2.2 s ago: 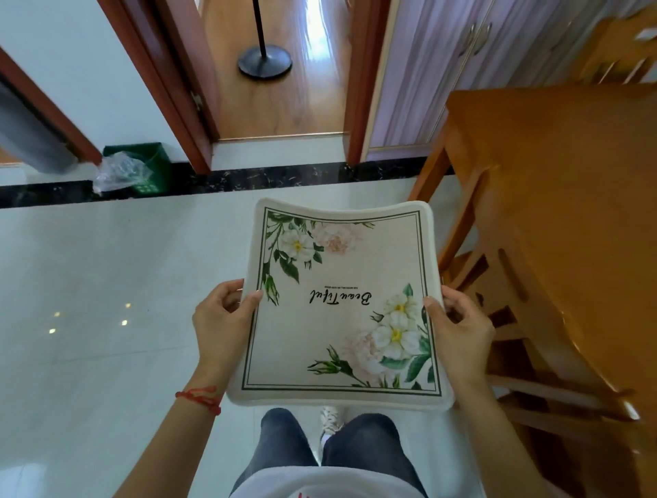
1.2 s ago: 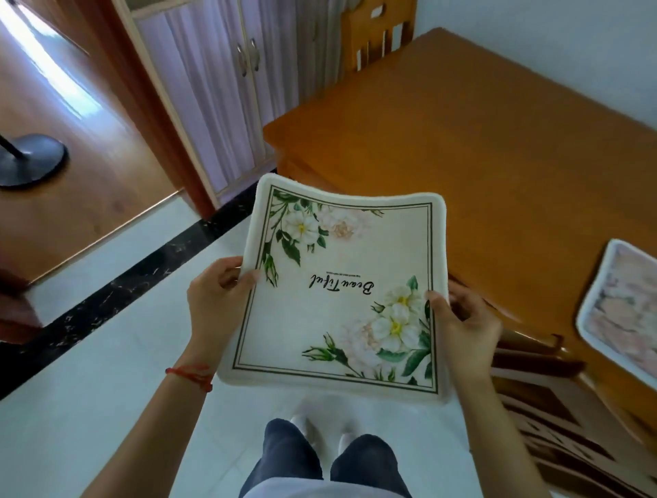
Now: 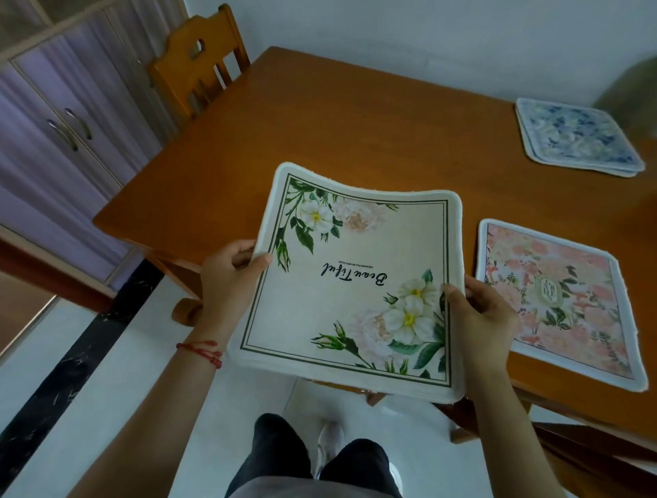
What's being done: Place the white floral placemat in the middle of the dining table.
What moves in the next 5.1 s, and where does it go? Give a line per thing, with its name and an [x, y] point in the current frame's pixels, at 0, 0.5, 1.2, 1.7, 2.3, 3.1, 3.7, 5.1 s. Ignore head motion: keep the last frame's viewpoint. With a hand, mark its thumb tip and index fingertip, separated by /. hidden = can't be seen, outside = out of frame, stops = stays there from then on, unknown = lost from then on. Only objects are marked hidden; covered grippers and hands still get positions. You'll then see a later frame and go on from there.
white floral placemat: [354, 277] [351, 236] [353, 226] [355, 228] [353, 228] [357, 224] stops
left hand: [271, 252]/[266, 238] [285, 211]/[284, 202] [303, 206]/[298, 201] [303, 210]/[298, 205] [308, 215]/[299, 201] [308, 240]/[297, 226] [305, 218]/[301, 205] [313, 195]/[307, 184]
right hand: [449, 285]/[455, 271] [430, 248]/[436, 240] [415, 237]/[420, 233] [414, 242]/[418, 239] [409, 245]/[422, 241] [409, 208]/[419, 203] [420, 216]/[432, 213] [420, 236]/[429, 233]

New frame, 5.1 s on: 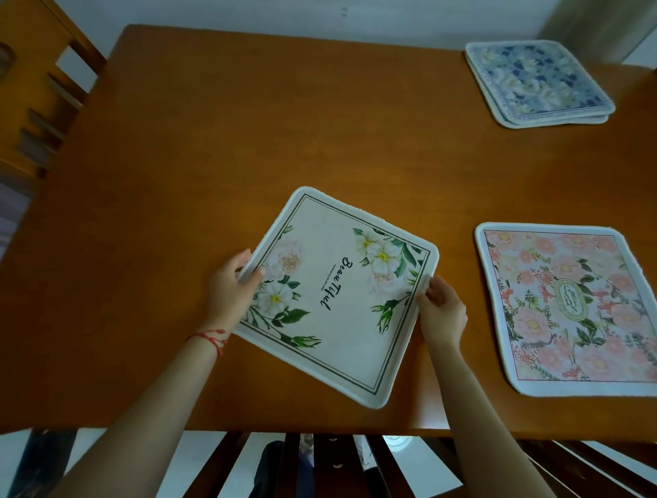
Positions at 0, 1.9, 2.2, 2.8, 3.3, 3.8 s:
left hand: [265, 267]/[251, 247] [259, 319]/[247, 300] [269, 276]/[261, 253] [284, 234]/[285, 214] [267, 261]/[259, 238] [268, 300]/[254, 277]
right hand: [421, 285]/[428, 273] [397, 248]/[407, 236] [422, 278]/[431, 267] [430, 342]/[437, 328] [423, 307]/[431, 288] [416, 264]/[412, 249]

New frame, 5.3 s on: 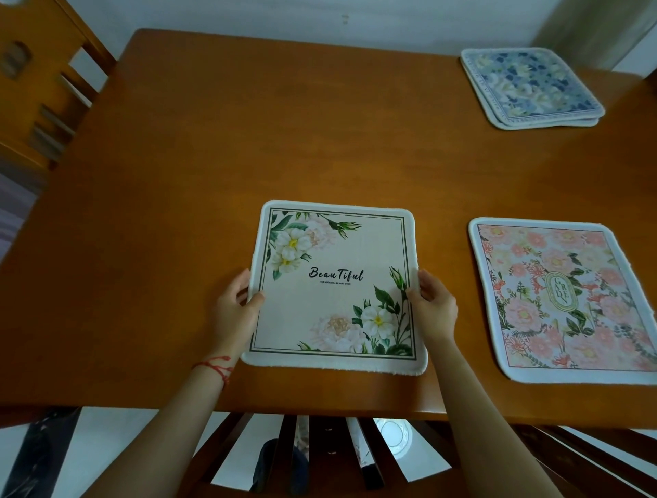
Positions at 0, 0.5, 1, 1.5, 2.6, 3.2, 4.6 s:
left hand: [263, 292]/[249, 268] [264, 295]/[254, 272] [280, 303]/[268, 280] [297, 357]/[278, 319] outside outside outside
right hand: [412, 288]/[414, 271] [413, 290]/[419, 272] [391, 307]/[401, 285] [401, 362]/[410, 325] outside outside outside

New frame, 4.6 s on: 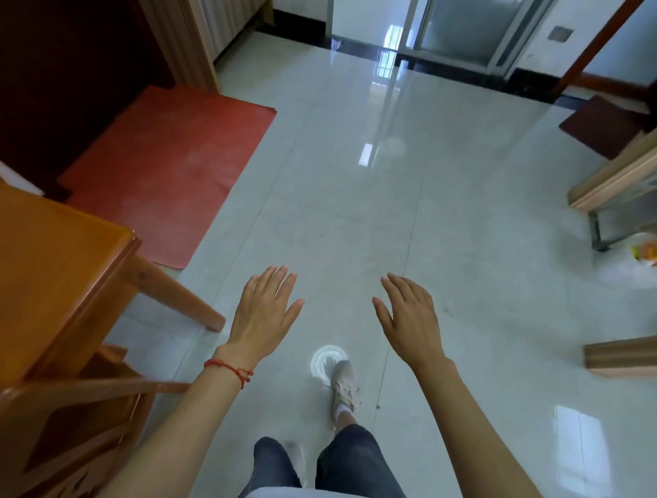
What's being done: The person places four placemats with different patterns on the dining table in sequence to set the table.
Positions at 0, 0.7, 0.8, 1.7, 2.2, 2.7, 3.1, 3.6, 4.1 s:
left hand: [301, 288]/[287, 284] [281, 131]/[270, 147] [267, 112]/[258, 130] [167, 31]/[157, 55] [71, 23]/[66, 53] outside outside outside outside
right hand: [377, 290]/[384, 284] [334, 122]/[339, 129] [317, 102]/[323, 108] [201, 5]/[202, 13] [104, 3]/[101, 5] outside outside outside outside

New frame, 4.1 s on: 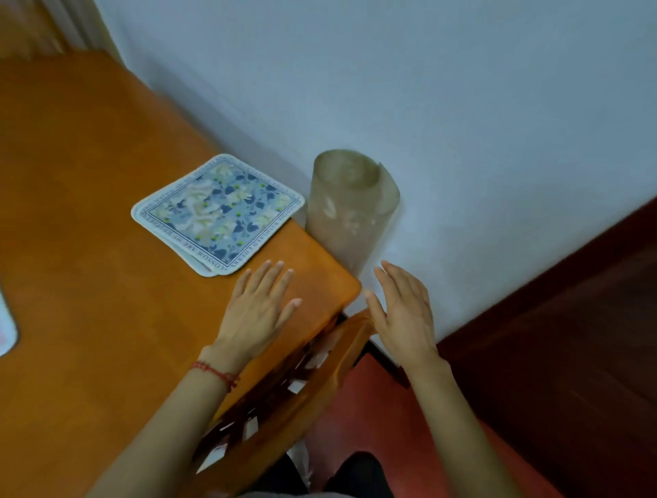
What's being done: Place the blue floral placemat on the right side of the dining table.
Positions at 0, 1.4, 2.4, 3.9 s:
blue floral placemat: [220, 212] [220, 212] [221, 209] [201, 235]
left hand: [299, 293]/[283, 281] [206, 234]/[184, 242] [175, 236]/[173, 229] [140, 272]/[132, 270]
right hand: [369, 281]/[375, 273] [255, 196]/[258, 188] [262, 182]/[265, 178] [249, 200]/[249, 199]

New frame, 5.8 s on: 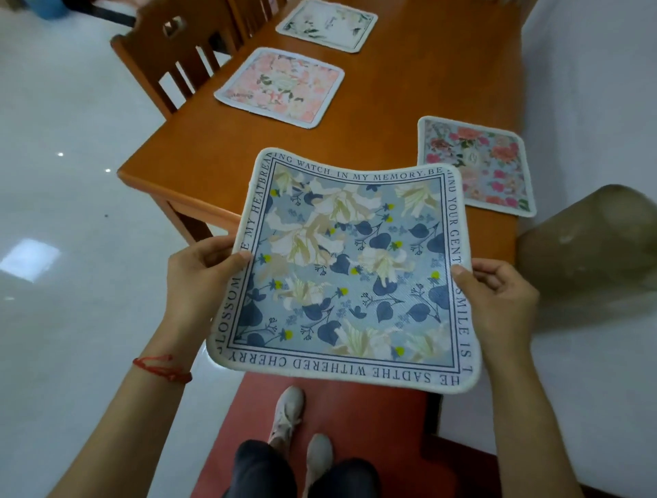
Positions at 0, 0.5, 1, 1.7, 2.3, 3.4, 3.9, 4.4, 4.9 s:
blue floral placemat: [349, 267] [234, 326] outside outside outside outside outside outside outside
left hand: [249, 246]/[251, 236] [110, 347]/[106, 335] outside outside outside outside outside outside outside
right hand: [453, 267]/[464, 264] [341, 284]/[349, 280] [112, 295]/[114, 289] outside outside outside outside outside outside

